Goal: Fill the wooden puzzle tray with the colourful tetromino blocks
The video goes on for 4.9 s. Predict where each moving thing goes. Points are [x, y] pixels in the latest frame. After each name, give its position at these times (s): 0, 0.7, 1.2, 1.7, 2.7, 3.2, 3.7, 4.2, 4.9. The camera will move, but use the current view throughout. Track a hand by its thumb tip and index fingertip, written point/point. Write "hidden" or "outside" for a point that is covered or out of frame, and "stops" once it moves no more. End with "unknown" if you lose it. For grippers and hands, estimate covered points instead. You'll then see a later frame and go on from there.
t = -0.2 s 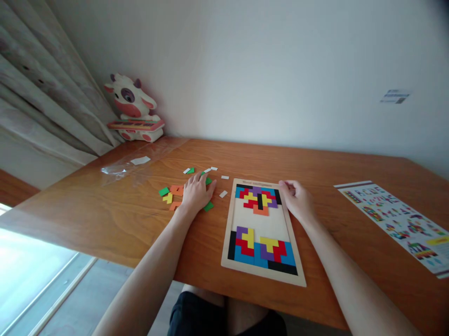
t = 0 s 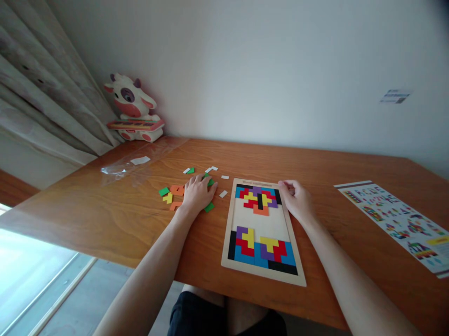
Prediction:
yellow T-shaped block: [168, 198] [168, 198] [168, 197] [193, 198] [261, 201] [259, 213] [258, 233] stops
left hand: [215, 183]/[211, 179] [171, 201]/[167, 205] [174, 197]/[168, 194] unknown
right hand: [279, 182]/[281, 185] [284, 179]/[284, 182] [282, 181]/[282, 183] [282, 182]/[282, 183] [268, 196]/[261, 193] [261, 211]/[257, 209] [260, 231]/[262, 231] [260, 225]/[257, 226] [275, 191]/[271, 190]

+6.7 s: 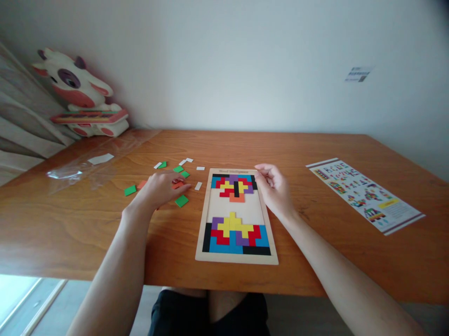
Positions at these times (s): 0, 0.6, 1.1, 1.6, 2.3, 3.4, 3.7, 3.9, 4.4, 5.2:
orange U-shaped block: [178, 184] [178, 184] [178, 184] [186, 187] hidden [233, 203] [233, 210] stops
left hand: [188, 184]/[184, 183] [184, 187]/[182, 189] [189, 185]/[169, 191] [193, 186]/[176, 185] [231, 203]/[227, 206] [226, 206]/[230, 205] [227, 210]/[229, 210] [225, 205]/[229, 205] [191, 179]/[192, 175] [202, 182]/[201, 185]
right hand: [256, 173]/[255, 169] [254, 174]/[254, 170] [255, 173]/[254, 170] [256, 173]/[255, 169] [232, 200]/[227, 200] [237, 211]/[234, 206] [236, 215]/[236, 210] [237, 212]/[236, 209] [250, 178]/[250, 166] [251, 177]/[252, 166]

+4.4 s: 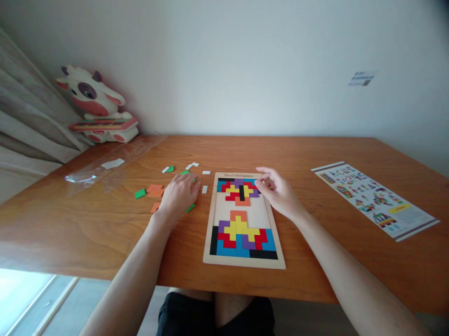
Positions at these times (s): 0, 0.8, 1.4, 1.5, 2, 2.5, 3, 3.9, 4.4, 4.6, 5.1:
left hand: [198, 183]/[199, 179] [208, 186]/[208, 189] [227, 192]/[230, 190] [226, 192]/[229, 191] [220, 197]/[232, 195] [216, 197]/[228, 197] [214, 195]/[225, 190] [215, 194]/[226, 188] [194, 177]/[194, 167] [189, 174]/[191, 169] [209, 186]/[212, 180]
right hand: [256, 182]/[255, 170] [257, 181]/[257, 170] [256, 181]/[256, 171] [256, 181]/[255, 172] [255, 183]/[253, 174] [251, 188]/[249, 180] [239, 202]/[241, 189] [241, 197]/[243, 189] [245, 193]/[246, 188] stops

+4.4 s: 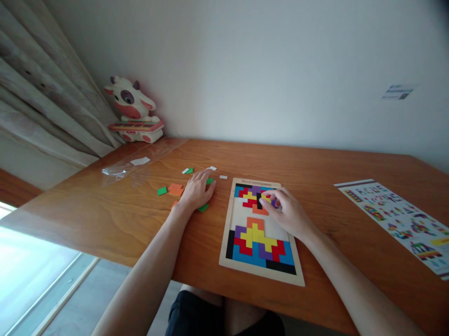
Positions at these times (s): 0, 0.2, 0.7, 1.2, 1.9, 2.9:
left hand: [212, 180]/[213, 170] [208, 177]/[210, 172] [227, 190]/[229, 185] [221, 188]/[222, 181] [222, 187]/[225, 186] unknown

